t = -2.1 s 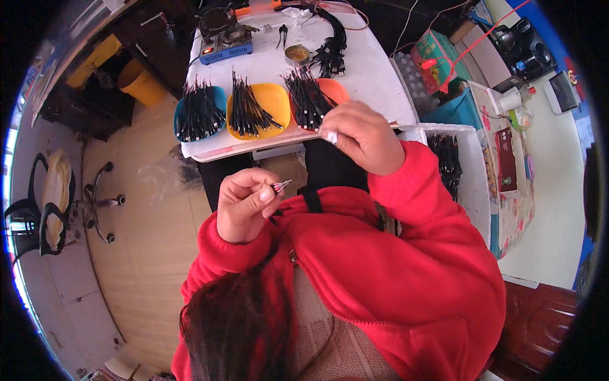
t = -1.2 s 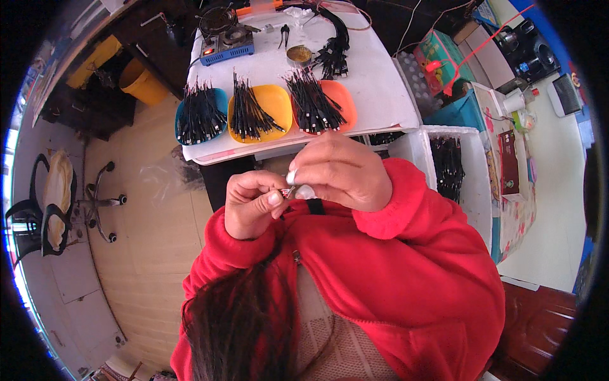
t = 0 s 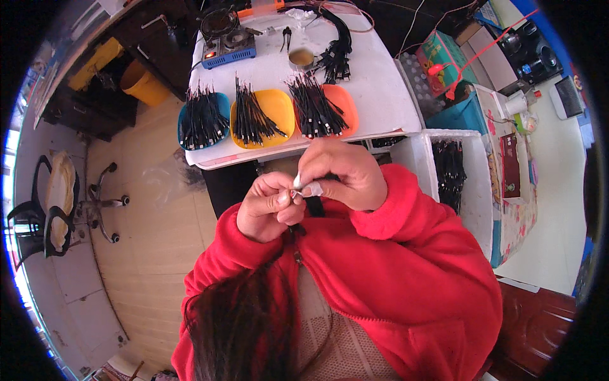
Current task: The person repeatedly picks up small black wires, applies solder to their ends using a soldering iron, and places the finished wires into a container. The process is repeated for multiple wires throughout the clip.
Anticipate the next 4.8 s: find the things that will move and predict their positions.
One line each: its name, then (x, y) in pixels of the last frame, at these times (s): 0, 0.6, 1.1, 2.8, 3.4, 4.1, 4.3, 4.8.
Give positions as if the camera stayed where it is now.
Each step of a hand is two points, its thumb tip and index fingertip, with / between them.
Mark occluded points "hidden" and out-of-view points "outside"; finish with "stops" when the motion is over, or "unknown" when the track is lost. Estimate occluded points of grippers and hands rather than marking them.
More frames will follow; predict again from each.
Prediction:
black multi-head cable: (294, 194) (294, 158) (255, 87) (225, 50) (205, 138) (521, 120) (518, 137) hidden
left hand: (281, 195)/(292, 194) (280, 164)/(294, 158) (250, 90)/(256, 87) (222, 49)/(220, 47) (227, 41)/(228, 36) (254, 101)/(258, 80) (227, 138)/(231, 125) (203, 127)/(200, 124)
right hand: (310, 190)/(306, 183) (307, 160)/(304, 146) (307, 95)/(300, 94) (301, 120)/(298, 121) (298, 129)/(294, 127) (497, 143)/(489, 131) (505, 163)/(502, 158) (406, 125)/(406, 119)

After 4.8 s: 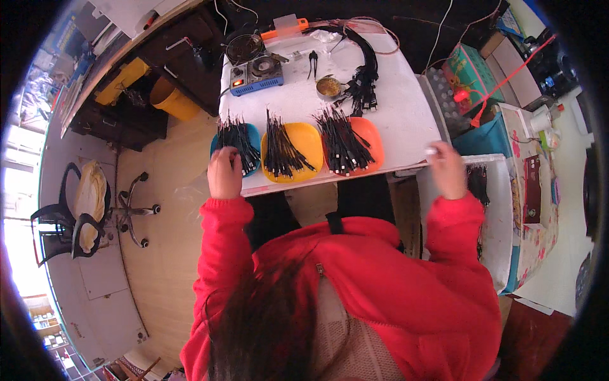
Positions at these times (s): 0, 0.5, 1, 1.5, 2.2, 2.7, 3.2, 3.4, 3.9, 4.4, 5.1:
short black wire: hidden hidden (224, 133) (280, 203) (309, 205) (303, 204) (307, 220) (310, 229) (312, 224) (316, 215) (303, 195)
short black wire: hidden hidden (296, 134) (299, 209) (314, 204) (307, 205) (309, 220) (310, 229) (313, 224) (317, 215) (305, 198)
left hand: (235, 156)/(232, 153) (230, 145)/(226, 148) (226, 135)/(229, 132) (271, 191)/(281, 184) (306, 212)/(308, 207) (302, 211)/(301, 205) (299, 221)/(306, 219) (301, 224)/(311, 230) (306, 224)/(317, 221) (313, 219)/(317, 210) (299, 181)/(305, 173)
right hand: (431, 156)/(430, 150) (294, 145)/(299, 146) (294, 148)/(299, 151) (304, 221)/(309, 216) (322, 210)/(322, 200) (317, 207)/(319, 199) (321, 207)/(317, 204) (320, 217)/(316, 211) (321, 216)/(319, 212) (320, 202)/(303, 201) (344, 160)/(341, 159)

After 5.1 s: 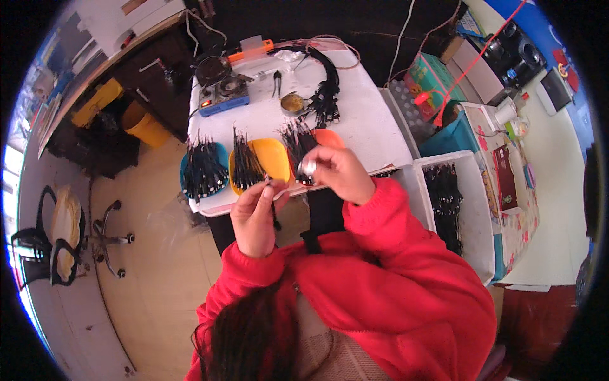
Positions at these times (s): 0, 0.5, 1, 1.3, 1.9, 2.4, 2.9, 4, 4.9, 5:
short black wire: (272, 205) (286, 229) (289, 208) (296, 204) (288, 214) (293, 174) hidden hidden hidden hidden
short black wire: (274, 208) (287, 231) (290, 208) (297, 204) (288, 216) (294, 174) hidden hidden hidden hidden
short black wire: (308, 186) (291, 225) (292, 207) (298, 204) (289, 218) (296, 177) hidden hidden hidden hidden
long black USB cable: hidden hidden hidden hidden (332, 78) (293, 212) (296, 219) (288, 216) (292, 223) (291, 224)
left hand: (267, 191)/(272, 183) (283, 205)/(291, 195) (291, 210)/(296, 200) (295, 208)/(304, 207) (285, 196)/(295, 201) (287, 136)/(297, 143) (299, 259)/(309, 257) (282, 220)/(291, 210) (289, 227)/(300, 227) (287, 227)/(299, 226)
right hand: (310, 168)/(307, 168) (294, 219)/(296, 214) (305, 197)/(301, 192) (306, 192)/(296, 194) (334, 86)/(341, 94) (301, 239)/(304, 229) (302, 191)/(291, 191) (297, 212)/(294, 206) (293, 211)/(283, 207) (294, 210)/(280, 205)

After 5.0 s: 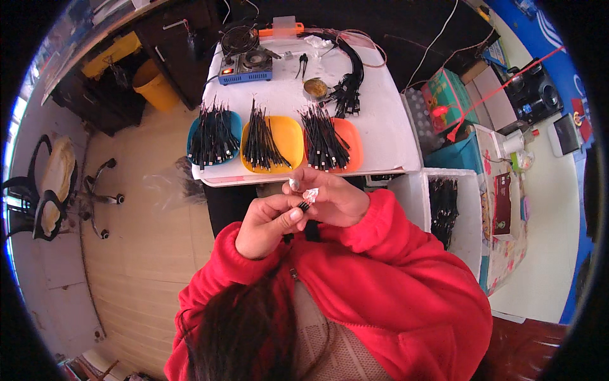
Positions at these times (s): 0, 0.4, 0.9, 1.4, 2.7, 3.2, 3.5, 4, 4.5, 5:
long black USB cable: (303, 206) (293, 193) (297, 220) (303, 234) (308, 224) (303, 219) (300, 230) (292, 233) (296, 239) (296, 231)
left hand: (298, 208)/(310, 209) (289, 199)/(299, 201) (293, 222)/(300, 228) (295, 236)/(303, 243) (303, 228)/(309, 232) (302, 225)/(302, 223) (293, 233)/(301, 238) (285, 234)/(293, 232) (291, 240)/(297, 235) (287, 232)/(293, 226)
right hand: (310, 192)/(296, 184) (295, 188)/(292, 169) (304, 201)/(311, 204) (317, 236)/(313, 223) (318, 228)/(318, 217) (312, 220)/(313, 211) (316, 230)/(313, 217) (329, 210)/(328, 202) (307, 235)/(308, 229) (311, 232)/(312, 223)

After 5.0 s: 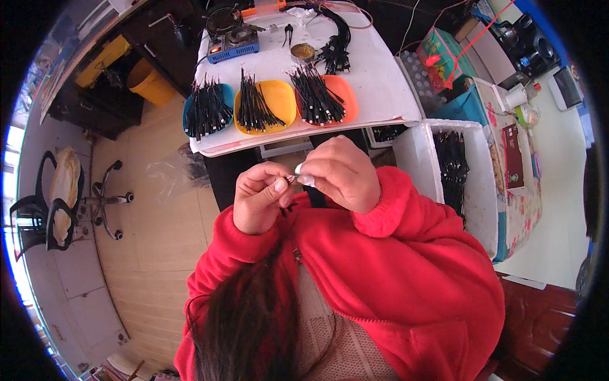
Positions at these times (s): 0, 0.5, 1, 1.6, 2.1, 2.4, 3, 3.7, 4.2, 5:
long black USB cable: (290, 179) (289, 180) (295, 180) (296, 129) (303, 49) (303, 57) (280, 45) (211, 155) (212, 161) (445, 73)
left hand: (282, 181)/(287, 175) (281, 184)/(289, 181) (283, 180)/(293, 178) (289, 132)/(297, 130) (302, 51)/(300, 48) (303, 57)/(300, 55) (280, 47)/(277, 45) (226, 45)/(225, 44) (226, 44)/(229, 42) (257, 74)/(269, 61)
right hand: (307, 179)/(305, 165) (308, 176)/(304, 168) (301, 176)/(303, 172) (301, 125)/(302, 124) (314, 111)/(310, 121) (322, 108)/(317, 116) (317, 118)/(312, 123) (312, 115)/(311, 124) (315, 119)/(309, 123) (434, 101)/(420, 97)

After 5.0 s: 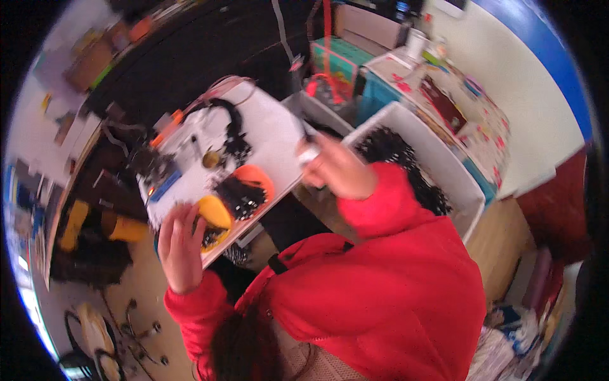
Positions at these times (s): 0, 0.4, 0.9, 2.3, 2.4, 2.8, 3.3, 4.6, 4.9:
long black USB cable: (301, 119) (416, 131) hidden hidden hidden hidden hidden hidden hidden
short black wire: hidden hidden hidden (176, 257) (178, 260) (187, 260) (204, 276) (207, 266) (214, 273)
left hand: (175, 224)/(179, 205) (204, 269)/(205, 263) (169, 244)/(166, 245) (173, 257)/(177, 254) (176, 260)/(180, 257) (184, 259)/(187, 257) (184, 263)/(185, 254) (204, 266)/(209, 261) (207, 270)/(216, 270)
right hand: (304, 154)/(296, 156) (419, 143)/(425, 145) (417, 132)/(422, 130) (206, 213)/(212, 210) (206, 212)/(212, 206) (205, 203)/(212, 198) (199, 263)/(205, 261) (206, 259)/(206, 253) (210, 262)/(208, 258)

